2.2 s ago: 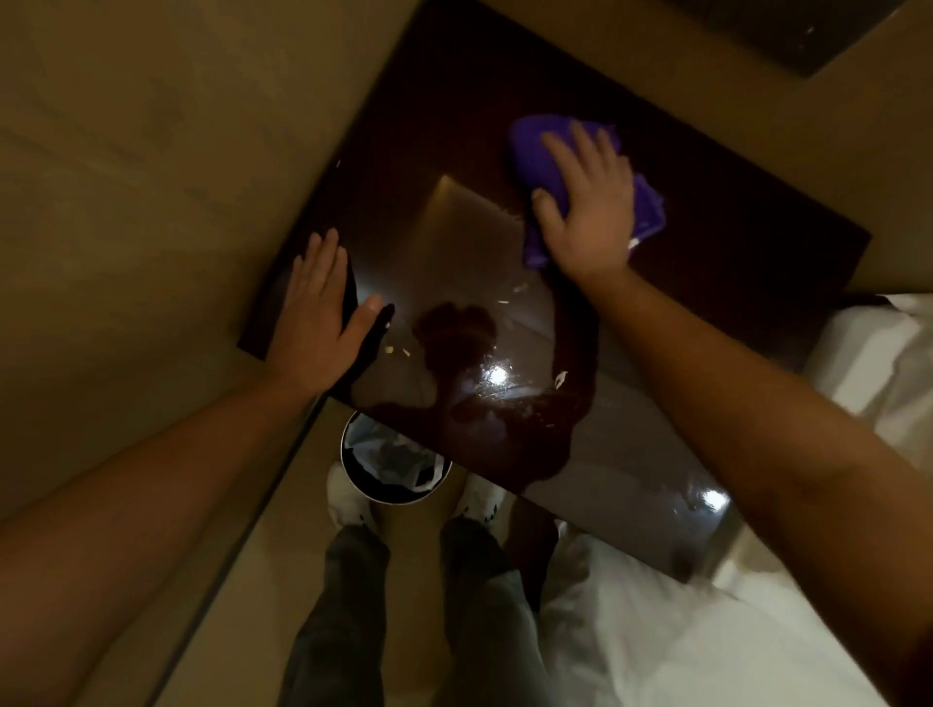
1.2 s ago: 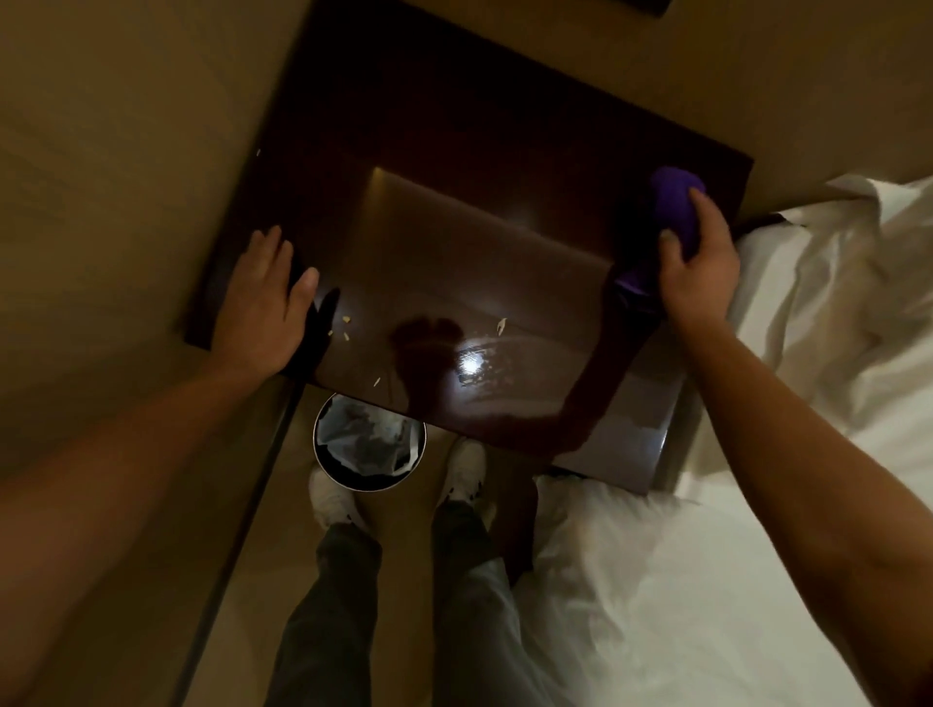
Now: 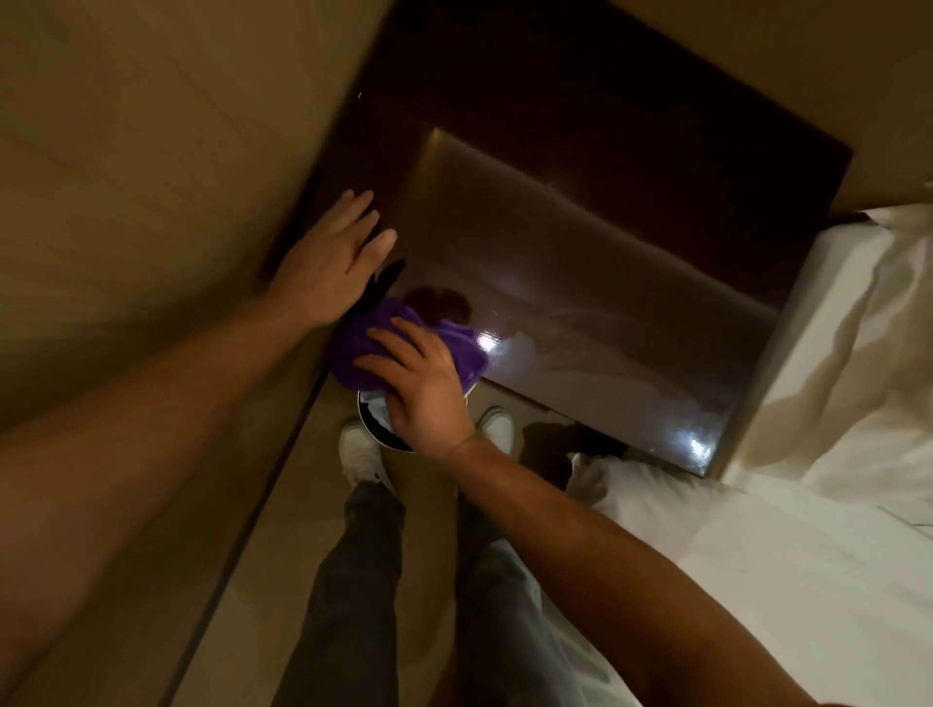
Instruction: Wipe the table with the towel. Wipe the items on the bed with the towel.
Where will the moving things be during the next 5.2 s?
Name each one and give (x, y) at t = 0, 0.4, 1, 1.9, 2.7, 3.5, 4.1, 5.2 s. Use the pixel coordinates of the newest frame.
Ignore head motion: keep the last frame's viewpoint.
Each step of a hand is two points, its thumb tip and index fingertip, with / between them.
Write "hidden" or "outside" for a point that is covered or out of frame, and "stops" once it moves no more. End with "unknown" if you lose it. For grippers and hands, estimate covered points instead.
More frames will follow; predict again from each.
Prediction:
purple towel: (405, 350) (552, 327) (624, 346) (620, 328) (510, 390) (659, 318) (674, 546) outside
left hand: (383, 233)/(367, 216) (413, 258)/(400, 216) (434, 259)/(421, 218) (441, 268)/(423, 233) (446, 281)/(422, 235) (679, 337)/(637, 295) (700, 516)/(684, 498) outside
right hand: (393, 390)/(369, 358) (568, 353)/(580, 302) (590, 368)/(625, 321) (630, 365)/(647, 315) (486, 430)/(505, 378) (636, 366)/(671, 324) (721, 536)/(684, 490) outside

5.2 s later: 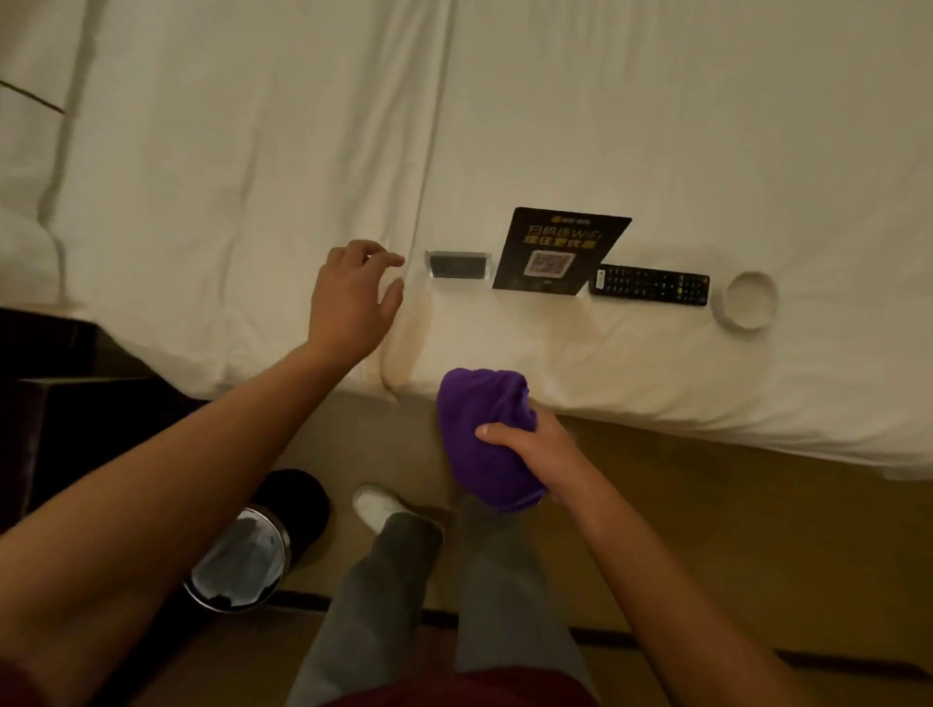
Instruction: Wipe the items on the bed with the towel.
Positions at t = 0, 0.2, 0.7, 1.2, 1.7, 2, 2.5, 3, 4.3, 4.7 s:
purple towel: (488, 434) (505, 430) (510, 415) (375, 386) (157, 421) (169, 532) (262, 421) (326, 503) (436, 350) (392, 349)
small clear acrylic block with black card: (458, 265) (458, 265) (448, 260) (293, 346) (125, 455) (121, 477) (225, 424) (279, 392) (352, 361) (351, 370)
left hand: (396, 281)/(393, 261) (435, 261)/(434, 228) (439, 265)/(430, 251) (292, 349)/(282, 356) (61, 427)/(93, 381) (77, 454)/(121, 419) (226, 431)/(210, 383) (268, 384)/(269, 346) (304, 310)/(372, 320) (350, 326)/(355, 343)
right hand: (472, 429)/(483, 405) (487, 423)/(498, 398) (494, 406)/(496, 380) (356, 398)/(364, 331) (146, 444)/(155, 374) (151, 536)/(155, 470) (239, 410)/(246, 374) (304, 468)/(301, 449) (419, 343)/(431, 297) (384, 379)/(397, 313)

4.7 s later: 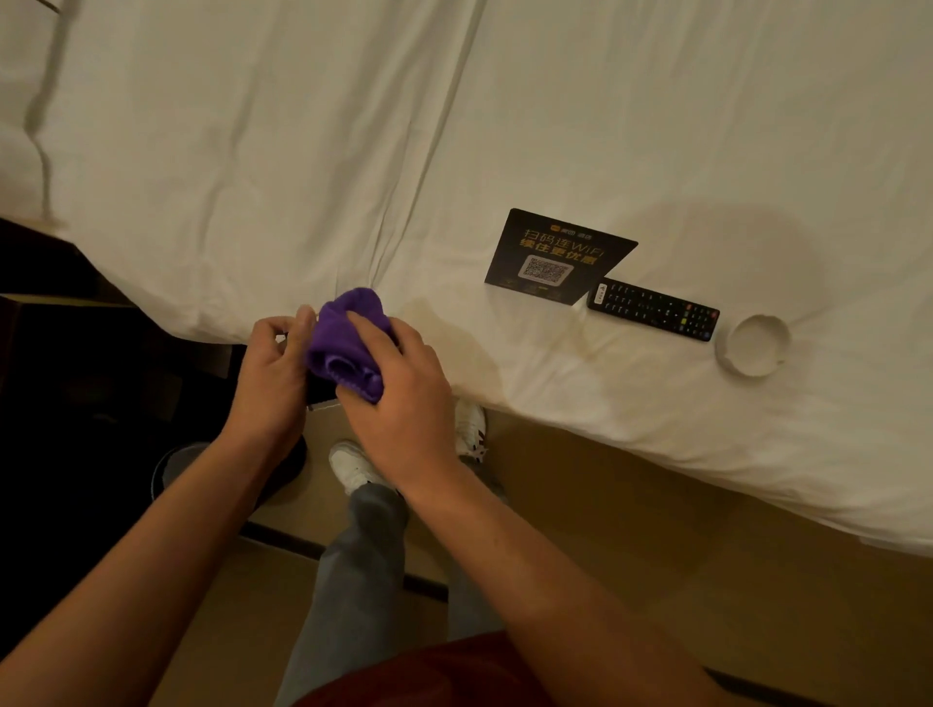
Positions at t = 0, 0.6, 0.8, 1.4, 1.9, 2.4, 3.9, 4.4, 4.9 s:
purple towel: (347, 344) (479, 405) (514, 404) (526, 402) (581, 388) (689, 264) (584, 275) (508, 370) (654, 351)
small clear acrylic block with black card: (303, 357) (395, 266) (445, 245) (462, 261) hidden hidden (424, 249) stops
black WiFi QR code sign: (554, 258) (554, 258) (554, 258) (554, 258) (568, 257) (554, 262) hidden hidden (458, 285)
left hand: (310, 310)/(317, 326) (412, 242)/(402, 227) (461, 251)/(461, 227) (470, 261)/(478, 245) (540, 246)/(552, 239) (545, 180)/(562, 232) unknown
right hand: (334, 374)/(359, 306) (462, 405)/(479, 359) (504, 395)/(519, 353) (518, 396)/(530, 356) (571, 377)/(592, 337) (672, 264)/(728, 215) (554, 286)/(609, 230) (514, 384)/(495, 335) (670, 321)/(685, 296)

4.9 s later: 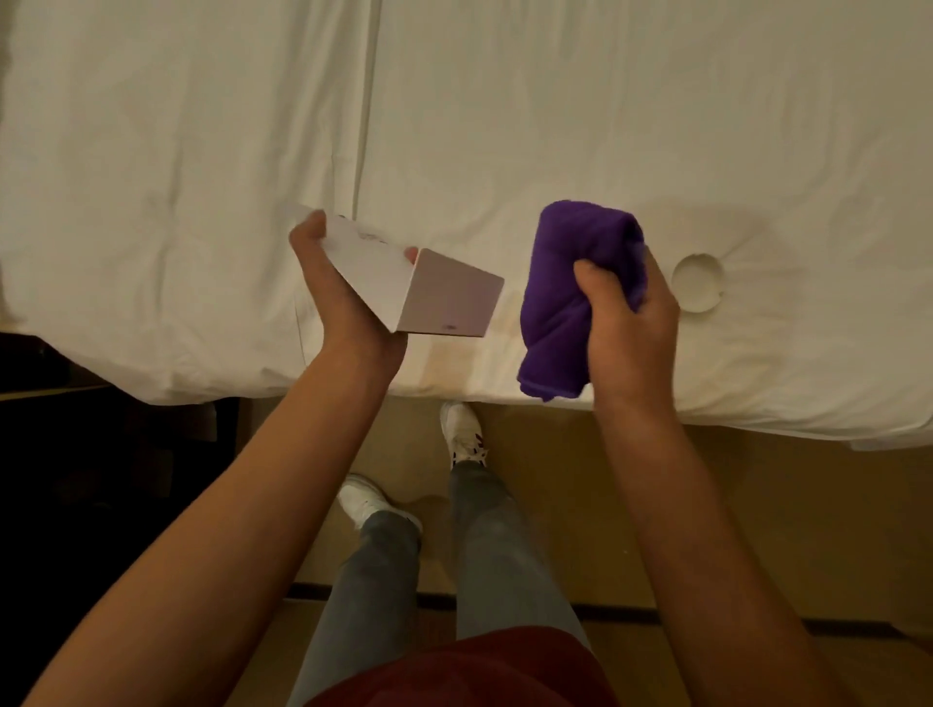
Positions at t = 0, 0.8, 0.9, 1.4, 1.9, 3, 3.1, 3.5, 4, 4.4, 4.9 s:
purple towel: (573, 292) (535, 384) (545, 402) (595, 324) (551, 275) (712, 299) (729, 300) (741, 311) (779, 271) (731, 248) (671, 383)
black WiFi QR code sign: (397, 280) (458, 332) (461, 357) (488, 246) (480, 237) stops
black remote control: (606, 268) (606, 268) (606, 268) (606, 268) (606, 268) (606, 268) (606, 268) (613, 271) (668, 255) (728, 231) (651, 240)
left hand: (339, 214)/(385, 226) (486, 264)/(429, 244) (466, 279)/(426, 266) (439, 237)/(442, 217) (444, 218)/(449, 208) (579, 304)/(578, 290) (603, 293)/(601, 274) (610, 290)/(609, 252) (658, 269)/(640, 242) (693, 222)/(696, 253) (636, 230)/(611, 242)
right hand: (579, 261)/(584, 236) (517, 336)/(509, 323) (524, 352)/(513, 342) (581, 279)/(570, 244) (541, 229)/(533, 222) (725, 266)/(727, 251) (738, 268)/(744, 254) (749, 282)/(748, 259) (797, 247)/(796, 228) (739, 219)/(734, 195) (667, 354)/(666, 328)

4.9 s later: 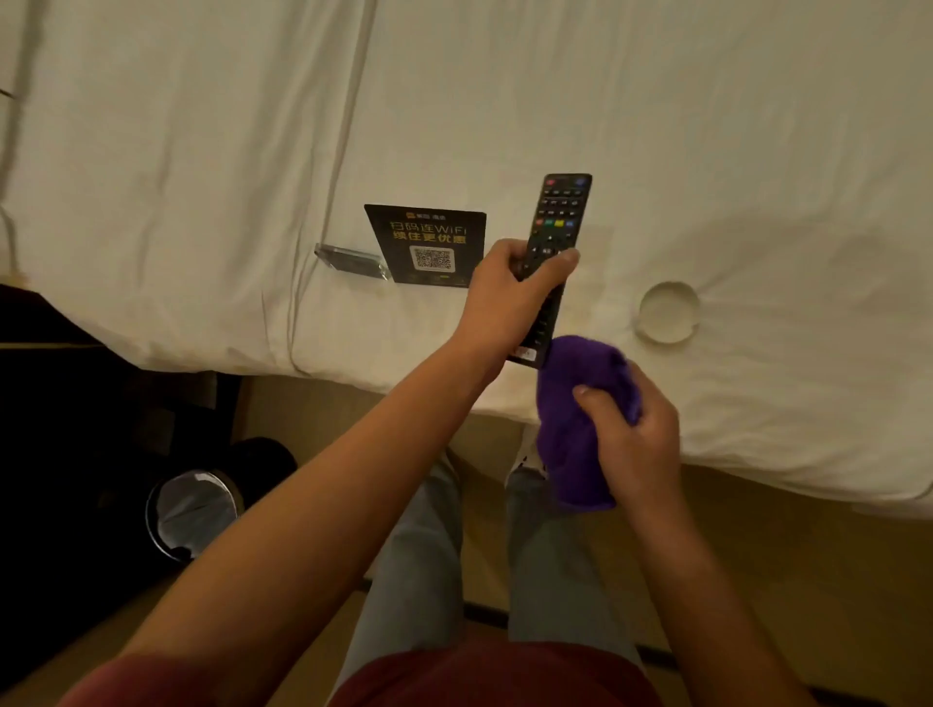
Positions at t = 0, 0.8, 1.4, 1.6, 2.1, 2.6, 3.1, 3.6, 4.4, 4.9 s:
purple towel: (580, 415) (564, 385) (715, 404) (741, 390) (770, 398) (805, 390) (846, 336) (813, 375) (779, 338) (753, 387)
black remote control: (548, 267) (537, 300) (572, 257) (602, 259) (576, 301) (533, 296) stops
round white ashtray: (668, 312) (668, 312) (668, 312) (668, 312) (668, 312) (672, 316) (742, 314) (738, 260) (741, 269) (741, 258)
left hand: (567, 253)/(549, 263) (523, 246)/(560, 282) (605, 244)/(589, 216) (630, 273)/(608, 243) (590, 325)/(597, 281) (666, 349)/(698, 276) (766, 334)/(751, 267) (769, 280)/(747, 205) (763, 245)/(737, 234) (770, 238)/(740, 226)
right hand: (582, 385)/(584, 359) (556, 359)/(572, 317) (722, 370)/(717, 368) (751, 356)/(744, 358) (775, 367)/(775, 364) (809, 359)/(811, 358) (867, 312)/(865, 297) (817, 341)/(819, 322) (794, 301)/(792, 297) (753, 342)/(735, 347)

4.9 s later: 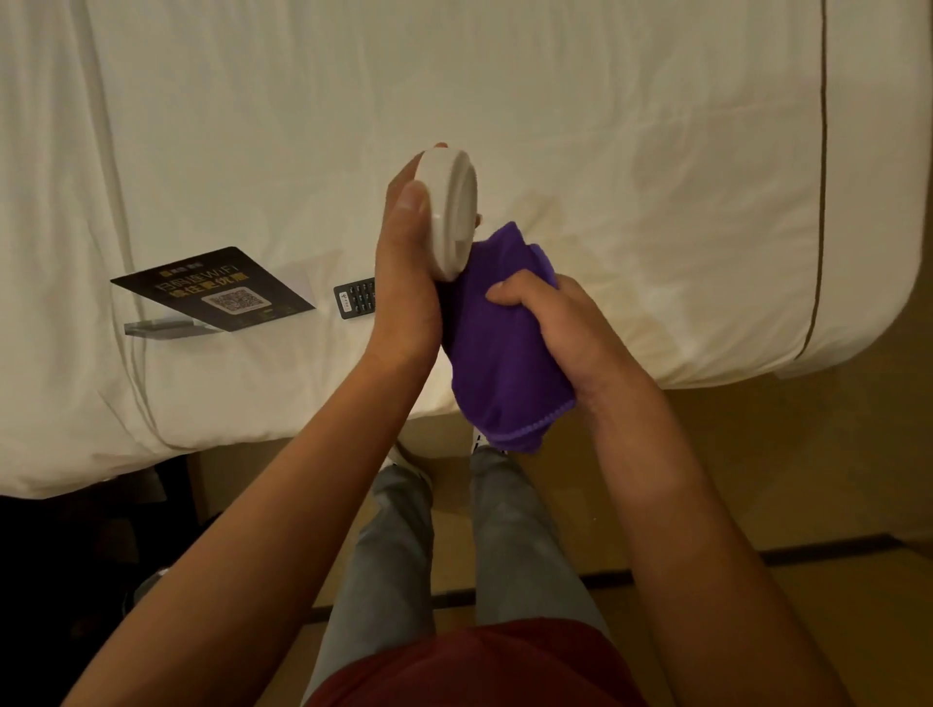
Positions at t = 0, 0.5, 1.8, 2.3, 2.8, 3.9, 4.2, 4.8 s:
purple towel: (503, 335) (509, 268) (518, 263) (532, 342) (586, 356) (282, 290) (31, 414) outside
round white ashtray: (446, 213) (459, 243) (447, 262) (468, 264) (508, 263) hidden hidden hidden
left hand: (424, 192)/(451, 177) (448, 224)/(442, 197) (402, 182)/(444, 199) (466, 229)/(473, 215) (487, 245)/(508, 229) (201, 289)/(244, 271) outside outside
right hand: (485, 292)/(474, 302) (504, 232)/(500, 219) (491, 241)/(527, 197) (514, 306)/(527, 316) (583, 319)/(583, 333) (256, 226)/(259, 213) outside/(6, 336) outside

